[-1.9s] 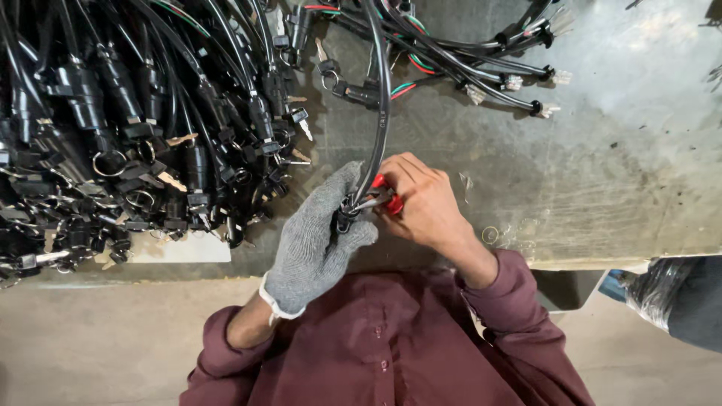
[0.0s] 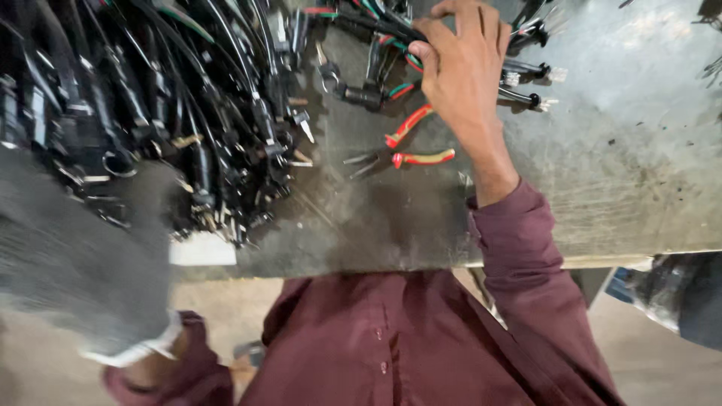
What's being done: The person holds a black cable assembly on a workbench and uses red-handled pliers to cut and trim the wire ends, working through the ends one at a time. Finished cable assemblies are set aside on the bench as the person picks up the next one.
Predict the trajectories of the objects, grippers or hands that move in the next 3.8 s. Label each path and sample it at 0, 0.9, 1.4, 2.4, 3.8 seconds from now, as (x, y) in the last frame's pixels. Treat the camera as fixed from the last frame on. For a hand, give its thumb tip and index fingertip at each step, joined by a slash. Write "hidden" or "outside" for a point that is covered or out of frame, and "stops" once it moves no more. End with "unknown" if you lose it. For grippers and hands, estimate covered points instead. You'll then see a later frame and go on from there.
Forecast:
black cable assembly with key switch: hidden (306, 264) (290, 193) (271, 160) (296, 134)
right hand: (414, 57)/(424, 27) (348, 268)/(333, 269) (379, 226)/(390, 193) (375, 202)/(371, 179) (375, 200)/(378, 176)

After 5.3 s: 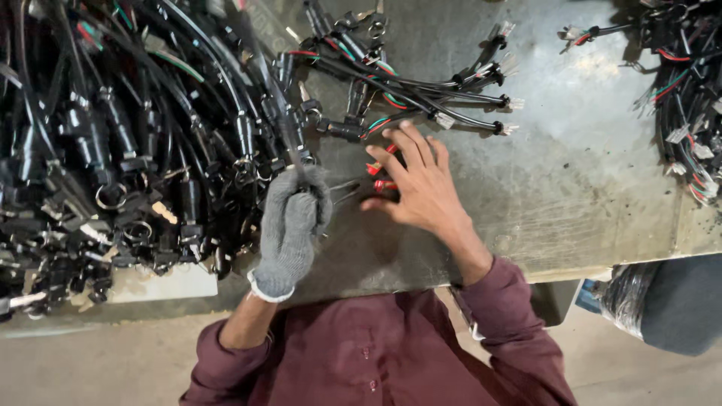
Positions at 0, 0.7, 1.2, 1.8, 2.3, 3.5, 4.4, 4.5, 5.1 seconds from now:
red-handled pliers: (378, 180) (378, 218) (373, 218) (372, 231) (382, 233) (389, 165) stops
black cable assembly with key switch: (284, 130) (383, 184) (380, 158) (390, 165) (398, 206) (379, 194) hidden hidden hidden
black cable assembly with key switch: hidden hidden hidden hidden hidden (372, 193) (314, 245) (308, 235) (428, 287)
left hand: (306, 199)/(313, 178) (342, 233)/(343, 204) (363, 250)/(340, 190) (333, 239)/(340, 198) (361, 270)/(365, 212) (355, 252)/(356, 227) (297, 225)/(303, 207) (296, 228)/(302, 210) (393, 286)/(401, 271)
right hand: (350, 217)/(362, 162) (365, 210)/(375, 197) (367, 227)/(373, 204) (360, 237)/(375, 216) (351, 249)/(358, 230) (425, 165)/(427, 155) (316, 255)/(333, 246) (322, 258)/(336, 238) (541, 222)/(482, 263)

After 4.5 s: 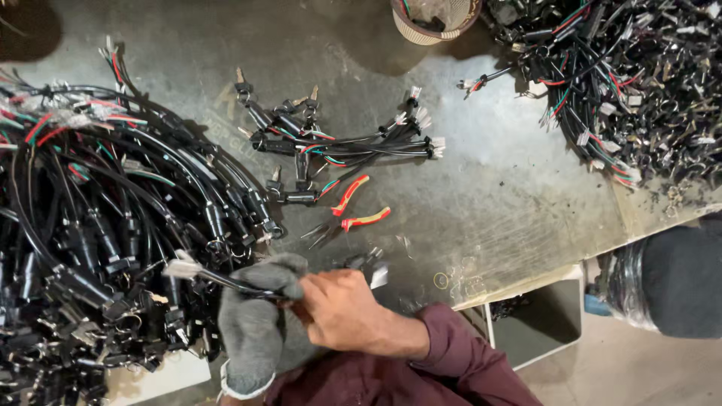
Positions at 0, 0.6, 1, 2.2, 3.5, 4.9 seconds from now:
red-handled pliers: (343, 218) (343, 218) (343, 218) (343, 218) (343, 218) (343, 267)
black cable assembly with key switch: (282, 295) (381, 312) (272, 229) (232, 283) (259, 225) (334, 234)
left hand: (272, 292)/(275, 275) (362, 323)/(367, 307) (279, 273)/(282, 249) (302, 283)/(277, 253) (307, 270)/(311, 250) (320, 318)/(301, 265)
right hand: (297, 313)/(306, 291) (436, 233)/(413, 279) (317, 259)/(302, 239) (321, 283)/(306, 256) (317, 266)/(317, 237) (326, 280)/(330, 262)

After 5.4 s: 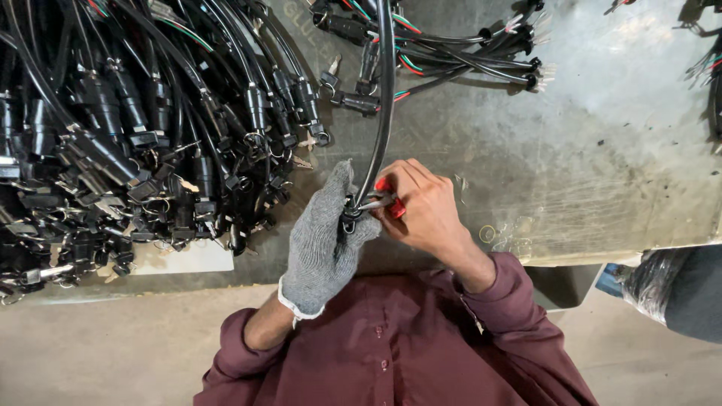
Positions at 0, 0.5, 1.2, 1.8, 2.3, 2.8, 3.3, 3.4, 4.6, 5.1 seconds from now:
red-handled pliers: (386, 200) (388, 205) (385, 197) (399, 140) stops
black cable assembly with key switch: (382, 135) (399, 131) (418, 148) (422, 32) (436, 49) stops
black cable assembly with key switch: hidden hidden hidden hidden (405, 174) (334, 234) (402, 235) (429, 260) (294, 220) (287, 193)
left hand: (375, 225)/(342, 167) (353, 214)/(347, 170) (368, 221)/(356, 164) (298, 195)/(246, 144) (387, 233)/(388, 215) (281, 195)/(315, 159) (390, 265)/(395, 252) (409, 275)/(414, 269) (375, 218)/(348, 177) (373, 212)/(357, 178)
right hand: (376, 210)/(384, 187) (376, 209)/(393, 192) (375, 200)/(379, 180) (417, 41)/(414, 29) (440, 160)/(421, 141) (342, 254)/(342, 239) (440, 240)/(404, 225) (502, 229)/(444, 242) (379, 207)/(373, 180) (372, 208)/(371, 180)

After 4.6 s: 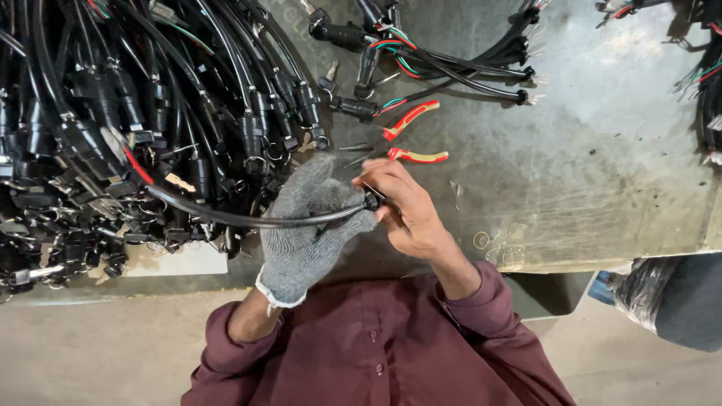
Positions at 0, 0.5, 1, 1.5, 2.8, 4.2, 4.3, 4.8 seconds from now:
red-handled pliers: (394, 145) (394, 145) (394, 145) (394, 145) (404, 194) (383, 215) (380, 219) (394, 211)
black cable assembly with key switch: (288, 222) (281, 195) (326, 137) (327, 204) (395, 152) (402, 139) (403, 136) (413, 165)
left hand: (368, 221)/(343, 180) (366, 215)/(352, 181) (370, 204)/(339, 156) (372, 247)/(377, 224) (381, 239)/(369, 177) (343, 224)/(352, 182) (354, 226)/(351, 179) (371, 244)/(365, 185)
right hand: (373, 211)/(368, 184) (366, 212)/(365, 183) (377, 199)/(372, 196) (365, 238)/(351, 219) (386, 191)/(388, 175) (367, 219)/(385, 199) (370, 222)/(381, 194) (360, 209)/(373, 192)

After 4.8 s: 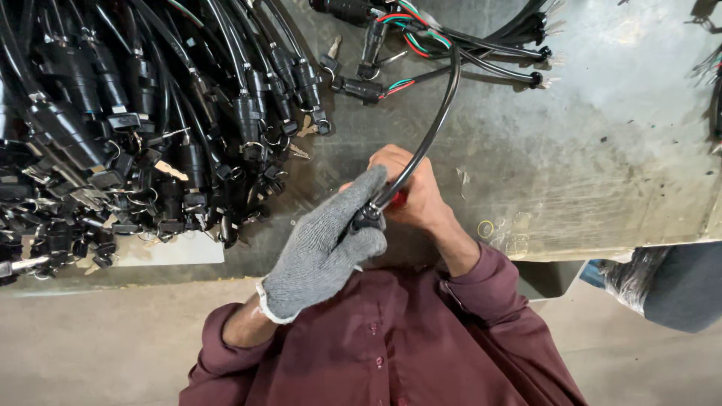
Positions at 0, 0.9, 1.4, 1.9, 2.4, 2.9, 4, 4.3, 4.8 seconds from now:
red-handled pliers: (397, 198) (398, 128) stops
black cable assembly with key switch: hidden (453, 141) (345, 191) (329, 183) (455, 255) (337, 141) (275, 181) (321, 127) (282, 202)
left hand: (375, 235)/(369, 173) (379, 178)/(360, 127) (355, 173)/(369, 159) (326, 193)/(338, 163) (428, 274)/(429, 268) (338, 187)/(363, 175) (374, 208)/(361, 154) (383, 199)/(367, 159) (377, 240)/(378, 223)
right hand: (362, 196)/(376, 179) (433, 138)/(434, 124) (379, 217)/(366, 229) (354, 211)/(379, 211) (588, 182)/(525, 228) (421, 157)/(390, 142) (388, 198)/(373, 167) (389, 194)/(384, 189) (369, 224)/(335, 188)

